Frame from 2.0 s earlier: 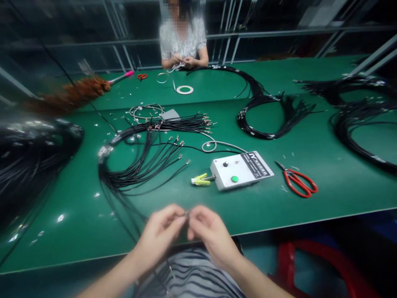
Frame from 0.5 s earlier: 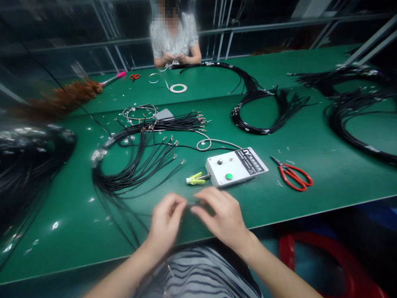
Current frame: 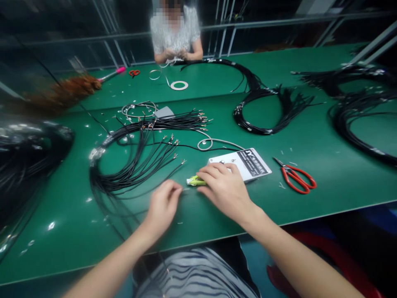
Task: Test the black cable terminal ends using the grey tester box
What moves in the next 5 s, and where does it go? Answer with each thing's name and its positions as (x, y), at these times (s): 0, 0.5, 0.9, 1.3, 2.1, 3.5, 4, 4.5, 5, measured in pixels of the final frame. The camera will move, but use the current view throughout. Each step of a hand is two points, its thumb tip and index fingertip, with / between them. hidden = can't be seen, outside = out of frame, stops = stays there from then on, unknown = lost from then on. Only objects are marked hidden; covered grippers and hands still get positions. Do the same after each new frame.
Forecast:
black cable with metal terminal: (123, 197) (125, 197) (126, 197) (127, 198) (112, 180) hidden hidden hidden hidden
black cable with metal terminal: hidden hidden hidden hidden hidden (149, 196) (135, 192) (128, 196) (129, 196)
left hand: (180, 189)/(182, 194) (182, 181)/(184, 186) (184, 181)/(186, 186) (185, 182)/(186, 186) (160, 157)/(149, 139) (139, 149)/(130, 144) (188, 223)/(189, 224) (182, 215)/(184, 227) (178, 205)/(182, 216)
right hand: (199, 186)/(198, 178) (200, 175)/(201, 181) (202, 179)/(198, 178) (236, 191)/(232, 187) (223, 215)/(219, 204) (217, 219)/(215, 210) (200, 222)/(197, 228) (190, 207)/(191, 210) (190, 201)/(185, 205)

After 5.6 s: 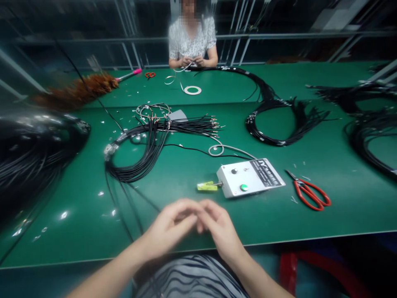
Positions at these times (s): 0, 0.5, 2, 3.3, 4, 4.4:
black cable with metal terminal: (141, 194) (141, 193) (138, 193) (132, 202) (126, 166) hidden
left hand: (198, 216)/(204, 214) (196, 206)/(200, 210) (195, 185)/(197, 189) (186, 185)/(186, 188) (160, 141)/(160, 136) (131, 242)/(140, 237)
right hand: (196, 207)/(196, 214) (208, 205)/(206, 213) (211, 183)/(214, 188) (246, 204)/(246, 203) (237, 216)/(236, 215) (232, 216)/(234, 212)

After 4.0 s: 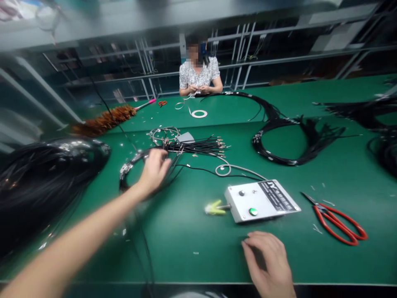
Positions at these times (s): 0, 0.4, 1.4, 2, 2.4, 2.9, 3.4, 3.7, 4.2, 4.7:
black cable with metal terminal: hidden (131, 225) (152, 220) (153, 222) (153, 222) (152, 222) (153, 222) (152, 223) (146, 232) (141, 229)
left hand: (169, 162)/(168, 158) (138, 265)/(146, 261) (215, 256)/(219, 261) (209, 243)/(216, 248) (206, 243)/(211, 252) (206, 240)/(207, 257) (209, 246)/(215, 232) (212, 238)/(212, 243) (203, 238)/(209, 245) (198, 221)/(202, 230)
right hand: (247, 244)/(246, 242) (242, 244)/(243, 238) (228, 247)/(217, 236) (229, 234)/(223, 236) (219, 233)/(217, 234) (215, 236)/(213, 235) (211, 242)/(211, 243) (209, 242)/(211, 249) (217, 240)/(214, 241) (214, 223)/(217, 218)

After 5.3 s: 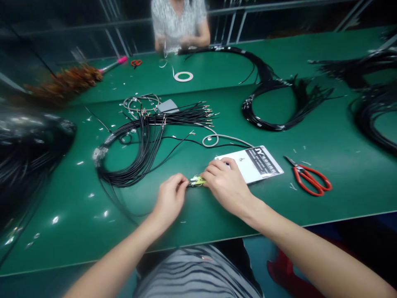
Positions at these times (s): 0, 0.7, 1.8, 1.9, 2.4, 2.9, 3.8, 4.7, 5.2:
black cable with metal terminal: (124, 207) (124, 206) (123, 173) (124, 171) hidden hidden hidden hidden hidden
left hand: (186, 182)/(189, 188) (188, 181)/(190, 187) (138, 129)/(140, 127) (149, 128)/(146, 126) (205, 276)/(208, 264) (196, 233)/(201, 238) (191, 222)/(193, 228) (192, 211)/(192, 213) (191, 207)/(190, 214)
right hand: (205, 177)/(206, 180) (208, 180)/(205, 176) (226, 214)/(221, 209) (228, 214)/(221, 210) (225, 215)/(219, 213) (201, 230)/(200, 235) (200, 221)/(201, 219) (191, 214)/(196, 222) (193, 212)/(195, 212)

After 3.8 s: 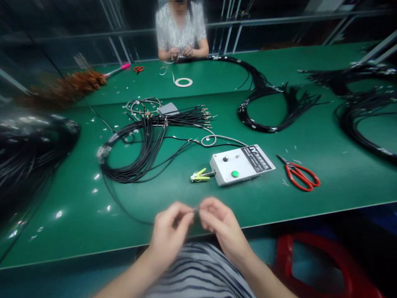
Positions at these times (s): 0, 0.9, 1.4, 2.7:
left hand: (191, 213)/(193, 219) (193, 202)/(192, 205) (191, 199)/(190, 206) (189, 177)/(189, 182)
right hand: (200, 211)/(201, 209) (191, 205)/(196, 213) (193, 204)/(195, 205) (204, 174)/(203, 175)

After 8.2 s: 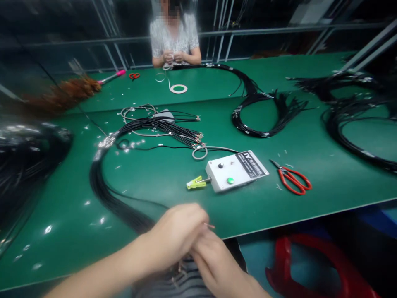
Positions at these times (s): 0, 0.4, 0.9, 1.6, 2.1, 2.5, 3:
black cable with metal terminal: (125, 195) (124, 202) stops
left hand: (204, 223)/(207, 231) (193, 211)/(196, 215) (192, 209)/(194, 216) (192, 208)/(193, 217) (191, 210)/(190, 220) (191, 211)/(190, 221) (196, 212)/(196, 210)
right hand: (194, 247)/(181, 249) (206, 203)/(201, 208) (206, 201)/(200, 204) (201, 207)/(197, 206) (198, 207)/(196, 211) (198, 208)/(196, 212) (193, 208)/(194, 216)

